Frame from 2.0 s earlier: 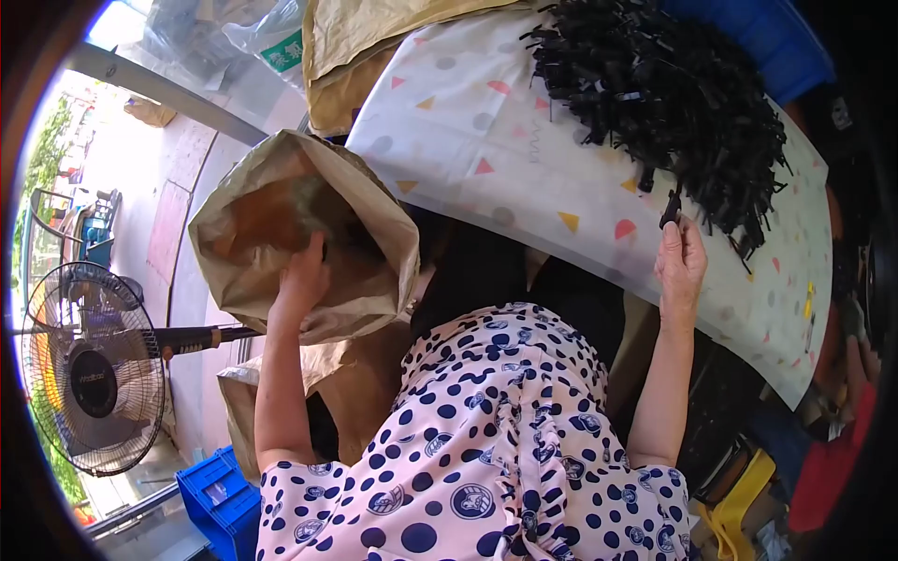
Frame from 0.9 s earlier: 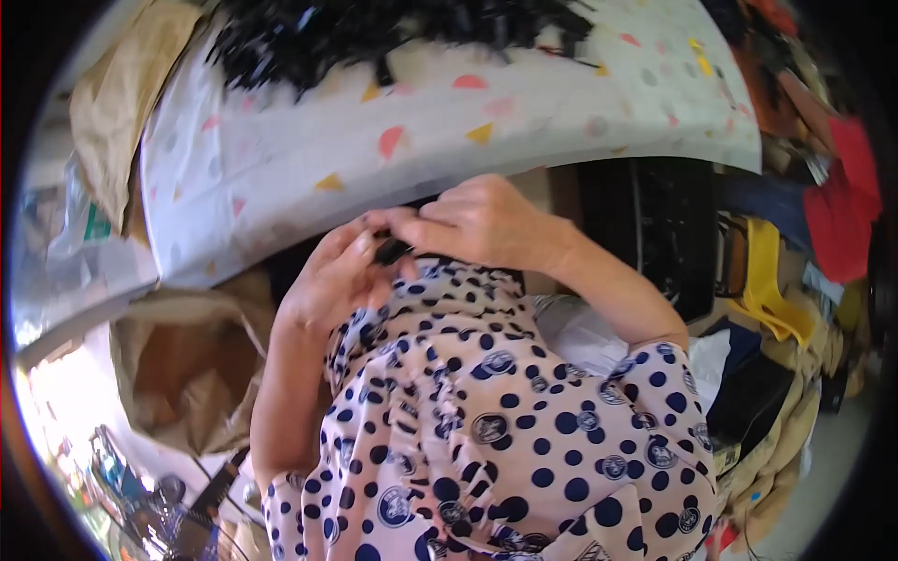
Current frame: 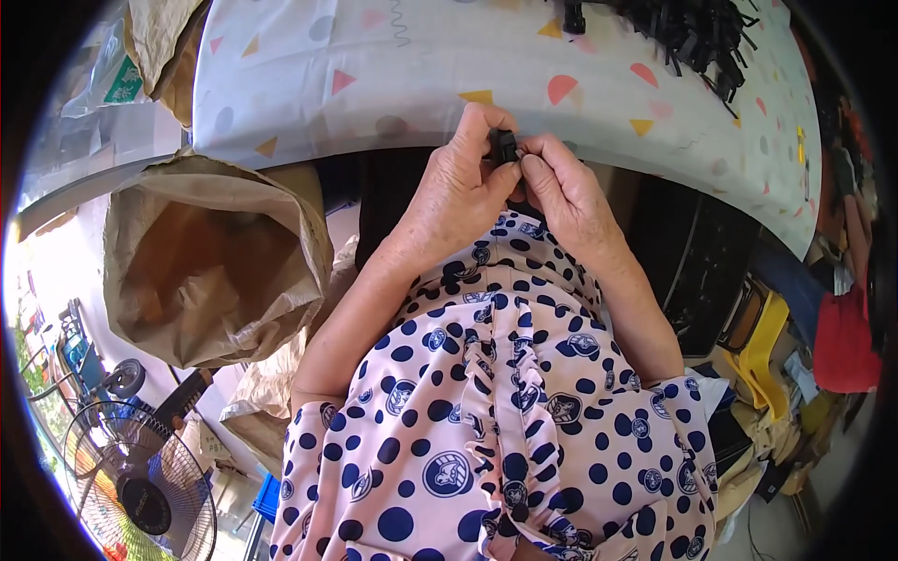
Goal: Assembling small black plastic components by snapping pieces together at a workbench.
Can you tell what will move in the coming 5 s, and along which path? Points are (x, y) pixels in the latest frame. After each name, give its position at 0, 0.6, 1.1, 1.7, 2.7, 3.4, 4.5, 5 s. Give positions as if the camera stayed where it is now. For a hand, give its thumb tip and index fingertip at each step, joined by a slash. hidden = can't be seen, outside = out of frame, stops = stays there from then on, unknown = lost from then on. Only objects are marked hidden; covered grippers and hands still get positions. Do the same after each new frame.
black plastic part: (502, 146) (499, 157) (479, 142) (532, 179) (509, 151) (507, 187) (482, 230) hidden
black plastic part: (574, 18) (574, 18) (574, 18) (574, 18) (574, 18) (587, 17) (539, 195) (516, 159)
small metal blade: (519, 153) (508, 156) (555, 159) (565, 151) (517, 148) hidden hidden (549, 174)
left hand: (515, 163)/(508, 133) (493, 172)/(497, 146) (469, 132)/(478, 106) (530, 181)/(552, 145) (499, 166)/(516, 125) (510, 146)/(517, 154) (506, 157)/(562, 166) (527, 181)/(522, 132)
right hand: (526, 160)/(517, 159) (508, 162)/(495, 165) (534, 167)/(515, 157) (552, 168)/(522, 142) (519, 151)/(494, 139) (573, 23)/(606, 26) (570, 196)/(558, 168) (560, 178)/(549, 157)

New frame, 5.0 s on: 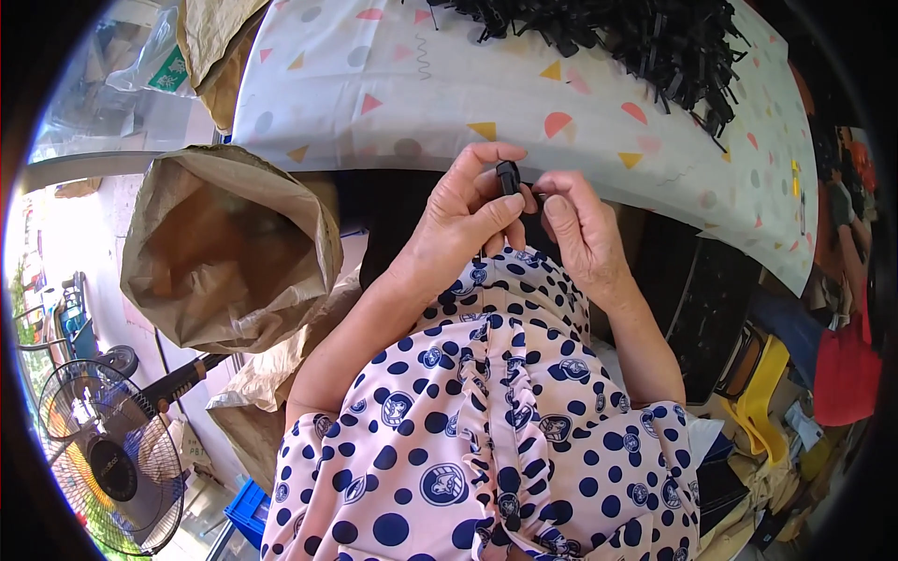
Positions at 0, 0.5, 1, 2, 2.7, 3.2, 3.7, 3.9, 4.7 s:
black plastic part: hidden hidden hidden hidden hidden hidden (497, 265) (487, 269) (451, 232)
black plastic part: (509, 178) (497, 189) (495, 182) (523, 194) (515, 176) (531, 200) (533, 219) (516, 242) hidden
black plastic part: hidden hidden hidden hidden hidden (722, 122) (716, 126) (683, 120) (447, 146)
small metal blade: (540, 196) (510, 194) (506, 181) (551, 177) (520, 181) (618, 155) (682, 143) (701, 140) hidden
left hand: (519, 200)/(519, 159) (507, 207)/(503, 176) (496, 195)/(494, 167) (517, 214)/(535, 177) (503, 193)/(517, 156) (518, 215)/(536, 177) (539, 228)/(544, 216) (528, 218)/(522, 227) (466, 153)/(481, 134)
right hand: (549, 198)/(542, 182) (519, 196)/(509, 196) (507, 185)/(500, 185) (531, 195)/(519, 175) (528, 183)/(505, 172) (538, 196)/(524, 178) (711, 145)/(716, 141) (691, 146)/(695, 150) (505, 171)/(502, 157)

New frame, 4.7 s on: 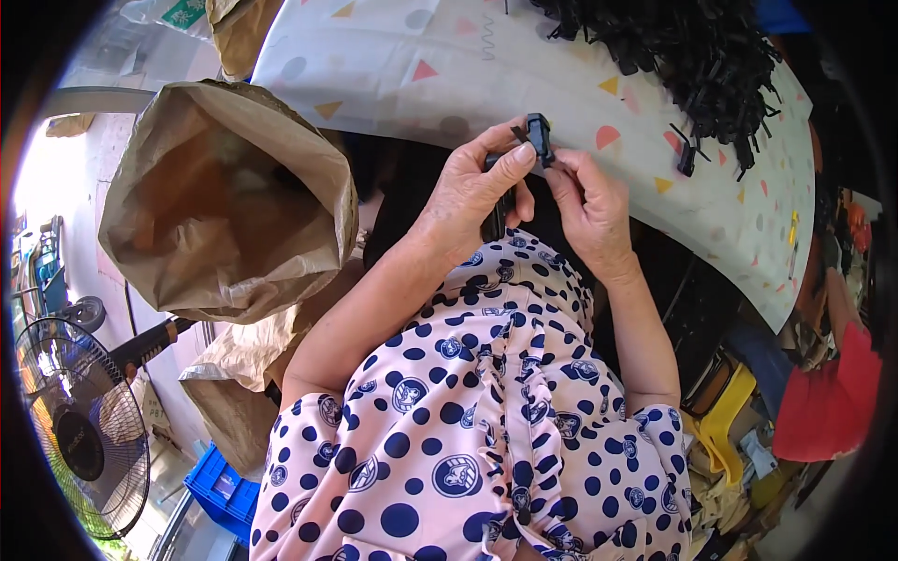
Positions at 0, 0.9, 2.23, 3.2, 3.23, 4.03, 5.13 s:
black plastic part: hidden (508, 178) (476, 168) (504, 202) (504, 202) hidden hidden
black plastic part: (537, 139) (553, 173) (538, 170) (544, 199) (544, 199) (225, 176) hidden
black plastic part: (686, 158) (686, 158) (686, 158) (686, 158) (686, 158) (692, 163) (562, 203)
small metal blade: hidden (552, 164) (572, 182) (536, 199) (536, 199) hidden hidden
left hand: (530, 146)/(537, 129) (538, 187)/(543, 157) (521, 166)/(515, 136) (535, 210)/(539, 178) (535, 210)/(538, 180) (244, 175)/(231, 141) (561, 212)/(573, 186)
right hand: (552, 171)/(555, 157) (553, 172)/(540, 150) (555, 188)/(542, 175) (541, 205)/(528, 208) (540, 205)/(528, 207) (672, 170)/(690, 171) (577, 209)/(583, 183)

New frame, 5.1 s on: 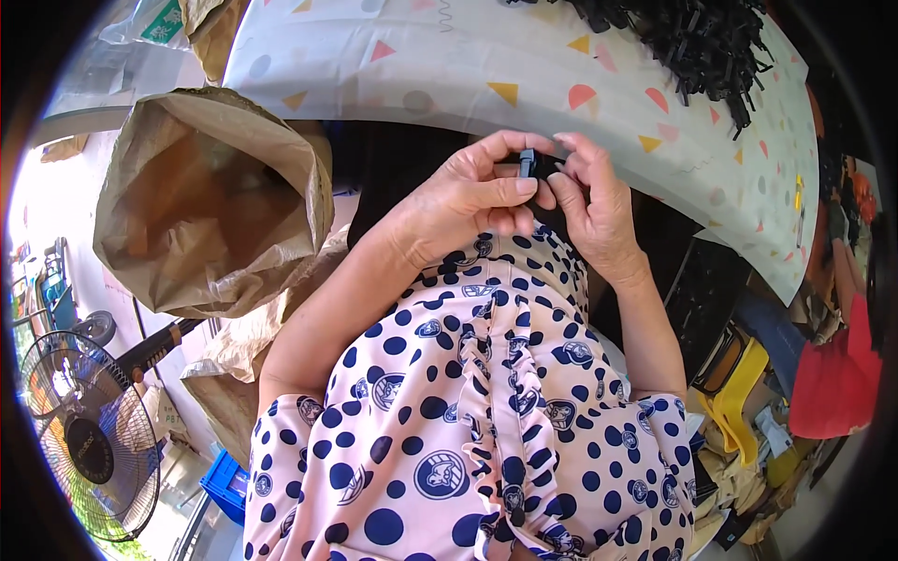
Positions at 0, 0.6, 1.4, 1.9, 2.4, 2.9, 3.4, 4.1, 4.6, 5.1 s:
black plastic part: (529, 165) (513, 168) (500, 151) (533, 173) (524, 159) (529, 161) (512, 196) (489, 206) (457, 175) (468, 190)
black plastic part: hidden hidden hidden hidden hidden hidden (691, 98) (618, 53) (506, 93) (508, 119)
small metal blade: hidden (521, 171) (557, 162) (563, 160) (531, 162) hidden hidden (652, 50) (559, 116) (541, 133)
left hand: (533, 177)/(548, 150) (514, 181)/(520, 154) (497, 146)/(510, 119) (533, 193)/(552, 161) (516, 174)/(533, 137) (511, 174)/(535, 138) (516, 168)/(524, 172) (503, 171)/(516, 157) (497, 101)/(490, 94) (505, 134)/(512, 102)
right hand: (555, 175)/(558, 146) (526, 177)/(518, 180) (538, 167)/(525, 168) (541, 174)/(527, 163) (538, 161)/(514, 151) (528, 161)/(511, 147) (682, 106)/(693, 104) (635, 55)/(632, 68) (542, 127)/(548, 140) (536, 168)/(535, 151)

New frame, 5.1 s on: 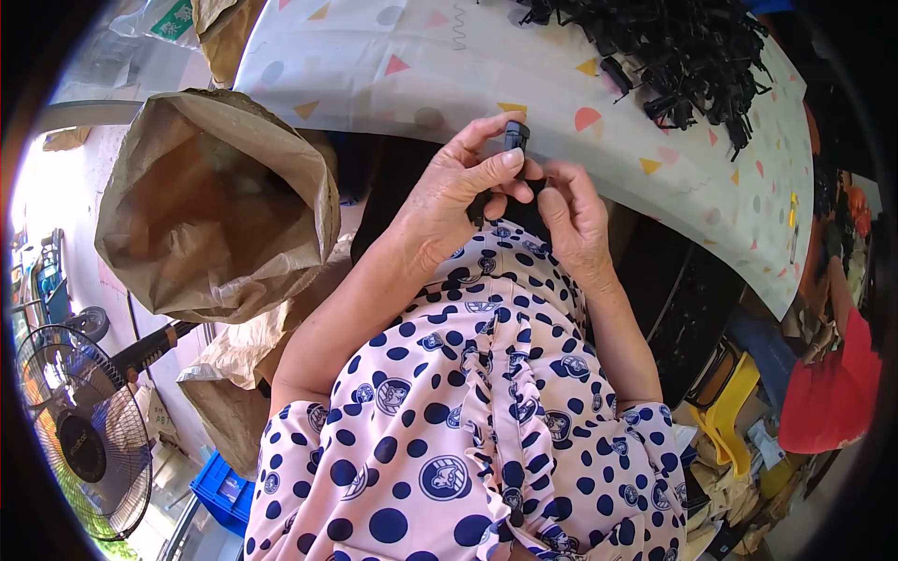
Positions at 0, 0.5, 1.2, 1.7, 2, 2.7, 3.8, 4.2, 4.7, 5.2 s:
black plastic part: (515, 139) (521, 164) (507, 147) (526, 175) (526, 191) (503, 187) hidden hidden hidden hidden
black plastic part: (615, 74) (615, 74) (615, 74) (615, 74) (615, 74) (615, 74) (505, 113) (508, 174) (515, 192) (513, 203)
small metal blade: (546, 153) (529, 167) (545, 167) (556, 167) (558, 176) (515, 188) hidden hidden (671, 240) (681, 250)
white patterned tablecloth: (547, 87) (547, 87) (547, 87) (547, 87) (547, 87) (547, 87) (547, 87) (547, 87) (587, 127) (592, 128)
left hand: (513, 154)/(519, 122) (522, 184)/(532, 147) (509, 171)/(516, 140) (523, 184)/(535, 158) (530, 207)/(540, 167) (504, 204)/(507, 176) (519, 160)/(513, 87) (534, 200)/(532, 166) (538, 201)/(534, 191) (526, 218)/(535, 202)
right hand: (540, 187)/(539, 170) (533, 168)/(519, 148) (534, 173)/(524, 156) (543, 170)/(536, 167) (537, 182)/(536, 187) (517, 194)/(505, 195) (539, 150)/(535, 140) (590, 202)/(606, 185) (667, 225)/(663, 228) (675, 229)/(670, 234)

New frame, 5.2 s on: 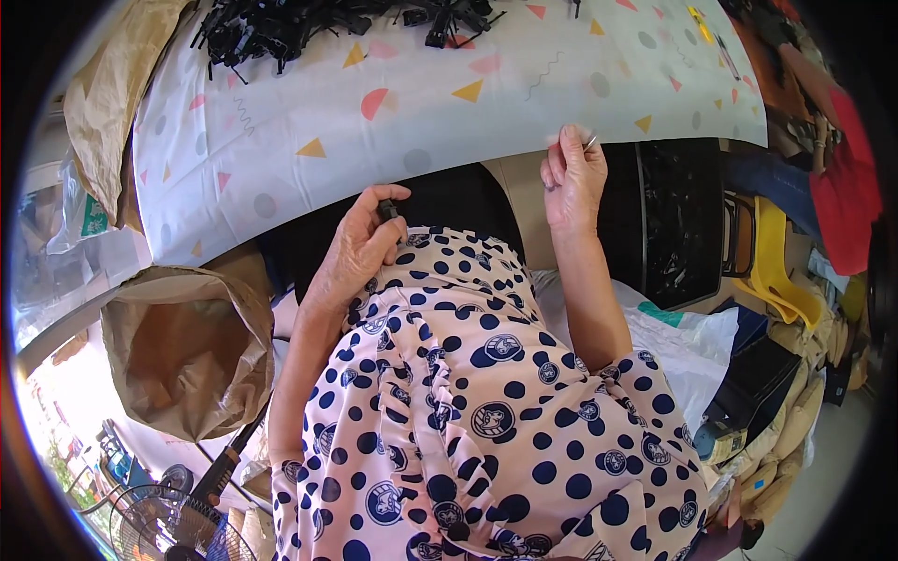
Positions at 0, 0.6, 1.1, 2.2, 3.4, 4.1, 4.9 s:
black plastic part: (387, 212) (391, 220) (379, 218) (352, 188) (357, 206) (373, 220) hidden
small metal blade: (589, 143) (593, 145) (539, 136) (526, 77) (393, 206) (377, 221) hidden
white patterned tablecloth: (431, 91) (422, 88) (399, 96) (366, 97) (338, 118) (338, 118) (414, 89)
left hand: (398, 220)/(406, 198) (405, 229)/(409, 207) (393, 235)/(390, 194) (365, 211)/(359, 164) (370, 221)/(354, 189) (380, 236)/(367, 208) (390, 206)/(388, 218)
right hand: (569, 127)/(566, 136) (575, 131)/(571, 138) (514, 129)/(518, 138) (511, 79)/(497, 93) (398, 201)/(392, 201) (381, 220)/(380, 224) (556, 130)/(545, 139)

